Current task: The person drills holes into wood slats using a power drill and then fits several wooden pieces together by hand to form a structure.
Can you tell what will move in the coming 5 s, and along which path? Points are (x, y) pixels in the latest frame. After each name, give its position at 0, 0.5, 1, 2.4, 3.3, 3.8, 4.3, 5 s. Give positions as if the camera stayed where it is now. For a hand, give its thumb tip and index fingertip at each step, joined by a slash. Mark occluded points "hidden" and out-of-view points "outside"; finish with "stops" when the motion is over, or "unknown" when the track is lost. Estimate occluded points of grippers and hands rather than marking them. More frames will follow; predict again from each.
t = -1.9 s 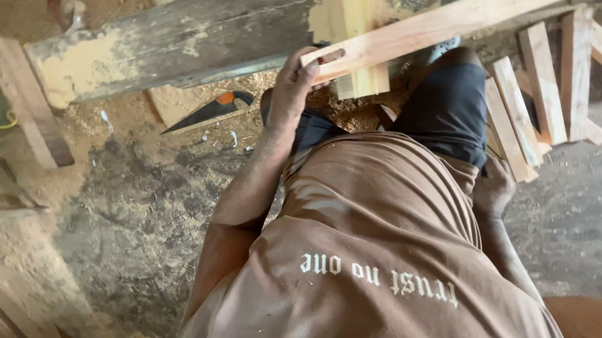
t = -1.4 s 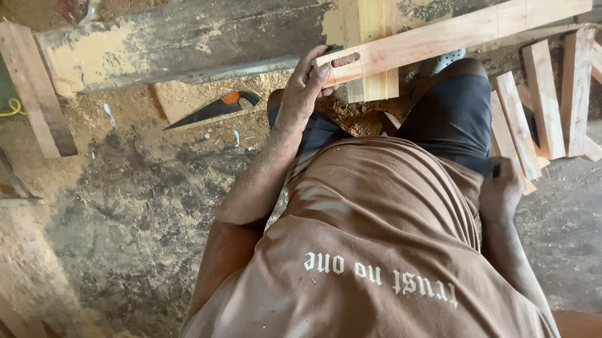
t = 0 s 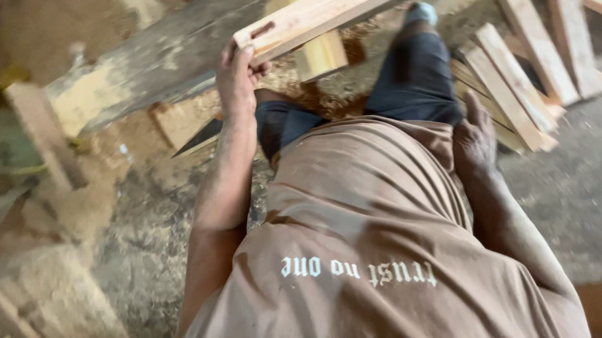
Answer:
wooden slat with an oblong slot: (325, 11) (319, 9) (372, 10) (352, 11) (353, 24) (345, 31) (323, 32) (294, 64)
thin pen with black cap: hidden hidden hidden hidden hidden outside (488, 94) (312, 50)
left hand: (246, 49)/(243, 34) (234, 55)/(230, 43) (278, 81)/(279, 62) (256, 72)/(249, 60) (263, 83)/(255, 71) (263, 89)/(249, 78) (266, 95)/(233, 79) (171, 80)/(176, 83)
right hand: (462, 122)/(467, 94) (467, 96)/(457, 75) (462, 124)/(455, 110) (489, 135)/(497, 113) (493, 147)/(500, 142) outside (508, 78)/(498, 72) (312, 81)/(297, 28)

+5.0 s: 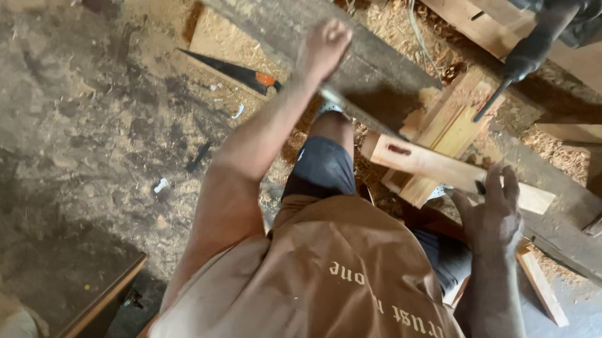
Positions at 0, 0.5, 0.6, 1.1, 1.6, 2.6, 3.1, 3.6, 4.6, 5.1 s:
wooden slat with an oblong slot: (456, 173) (444, 172) (447, 166) (457, 170) (463, 198) (565, 319) (503, 310) (484, 302) (477, 299) outside
wooden slat with pencil lines: (451, 281) (451, 281) (451, 281) (451, 281) (451, 281) (451, 281) (451, 281) (451, 281) outside outside
thin pen with black cap: (483, 188) (470, 183) (473, 176) (478, 181) (497, 234) hidden hidden (353, 330) hidden hidden
left hand: (348, 32)/(342, 34) outside outside outside (379, 121)/(385, 113) outside/(598, 298) (484, 299)/(517, 288) (464, 301)/(505, 297) (456, 292)/(498, 278) (498, 329)/(561, 328)
right hand: (451, 197)/(495, 166) (445, 190)/(475, 160) (447, 188)/(480, 156) (460, 187)/(487, 163) (468, 216)/(489, 201) outside (361, 337)/(358, 337) (369, 331)/(357, 325) outside outside

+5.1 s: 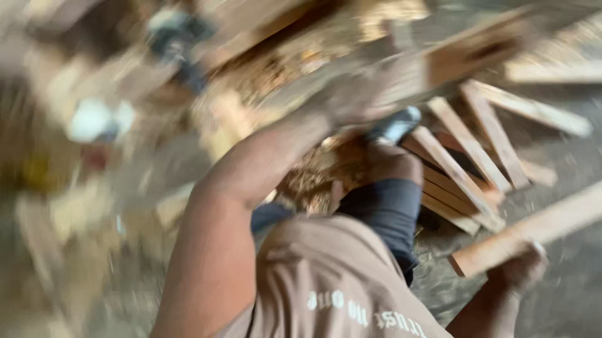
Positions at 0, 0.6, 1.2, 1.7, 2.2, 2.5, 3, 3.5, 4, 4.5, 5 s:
wooden slat with an oblong slot: (437, 66) (126, 152) (146, 172) (199, 126) (235, 108) (237, 114) (235, 111) (240, 99) (238, 103) (233, 107) (250, 105)
wooden slat with pencil lines: (536, 228) (225, 49) (131, 92) (128, 93) (128, 93) (128, 93) (128, 93) (128, 93) (128, 93) (128, 93) (155, 93)
thin pen with black cap: hidden hidden (159, 59) (203, 63) (253, 67) (261, 75) (243, 83) (229, 97) (254, 118) (268, 114) (267, 118)
left hand: (405, 90)/(418, 20) (90, 166)/(48, 177) (102, 175)/(107, 195) (124, 147)/(143, 152) (144, 145)/(156, 140) (145, 146)/(156, 142) (152, 141)/(157, 136) (159, 133)/(166, 129) (154, 127)/(160, 129) (148, 135)/(148, 133) (151, 123)/(144, 118)
right hand: (520, 228)/(507, 218) (290, 142)/(304, 114) (165, 98)/(154, 71) (225, 122)/(212, 96) (236, 85)/(248, 60) (240, 76)/(254, 57) (219, 80)/(234, 55) (209, 97)/(215, 60) (227, 87)/(241, 68) (237, 73)/(257, 45) (237, 79)/(250, 58)

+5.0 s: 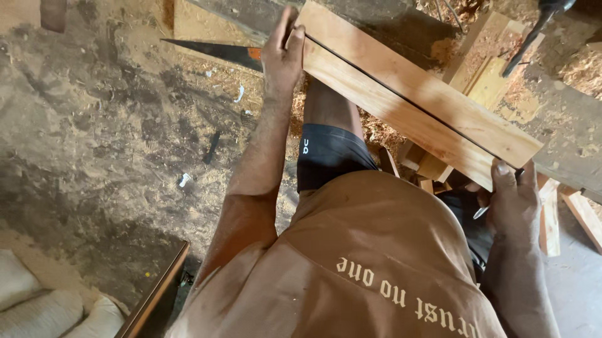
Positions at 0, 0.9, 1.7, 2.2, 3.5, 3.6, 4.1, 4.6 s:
wooden slat with an oblong slot: (400, 113) (523, 177) (556, 190) (574, 192) (569, 184) stops
wooden slat with pencil lines: (419, 84) (551, 154) (591, 151) (591, 151) (588, 149) (584, 144) (571, 145) (576, 138)
thin pen with black cap: (484, 209) (574, 237) outside outside outside outside outside outside
left hand: (298, 32)/(286, 10) (438, 114)/(431, 73) (458, 159)/(445, 111) (457, 161)/(463, 121) (475, 118)/(488, 73) (473, 115)/(483, 70) (488, 92)/(475, 76) (486, 81)/(454, 81)
right hand: (499, 160)/(511, 142) outside outside outside outside outside outside outside

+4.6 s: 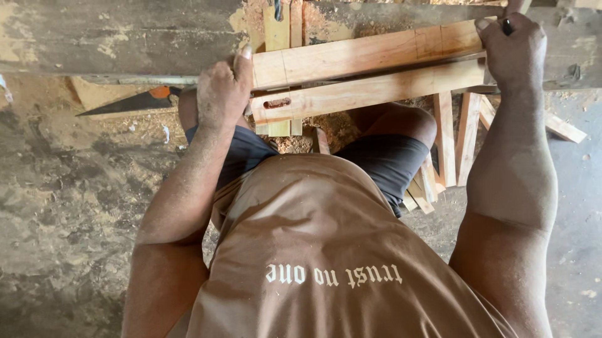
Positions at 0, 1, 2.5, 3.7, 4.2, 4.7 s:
thin pen with black cap: (507, 26) (507, 25) (503, 76) (499, 89) stops
left hand: (253, 56)/(245, 69) (245, 49)/(244, 75) (269, 124)/(252, 91) (275, 115)/(237, 80) (275, 116)/(238, 81) (265, 116)/(230, 85)
right hand: (488, 30)/(492, 38) (487, 29)/(490, 39) (481, 66)/(483, 62) (482, 80)/(483, 76) stops

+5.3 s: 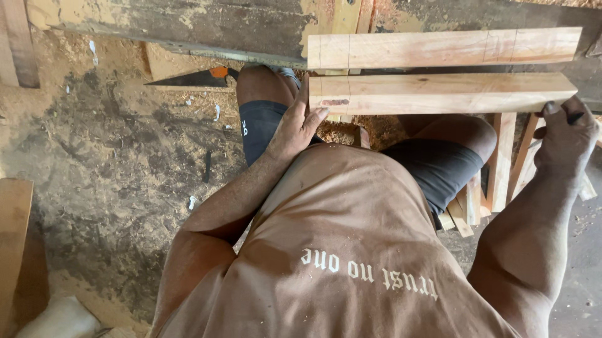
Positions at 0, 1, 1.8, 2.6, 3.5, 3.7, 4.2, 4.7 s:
wooden slat with an oblong slot: (440, 94) (430, 95) (428, 93) (429, 91) (437, 85) (436, 89) (427, 91) (427, 87)
thin pen with black cap: (571, 117) (573, 113) (570, 109) (532, 139) (533, 128) (540, 133) (535, 139) (531, 136)
right hand: (548, 107)/(553, 93) (567, 88)/(552, 99) (560, 90)/(549, 97) (568, 83)/(545, 92) (576, 82)/(560, 82) (579, 79)/(559, 79) (569, 78)/(547, 87) (570, 73)/(551, 83)

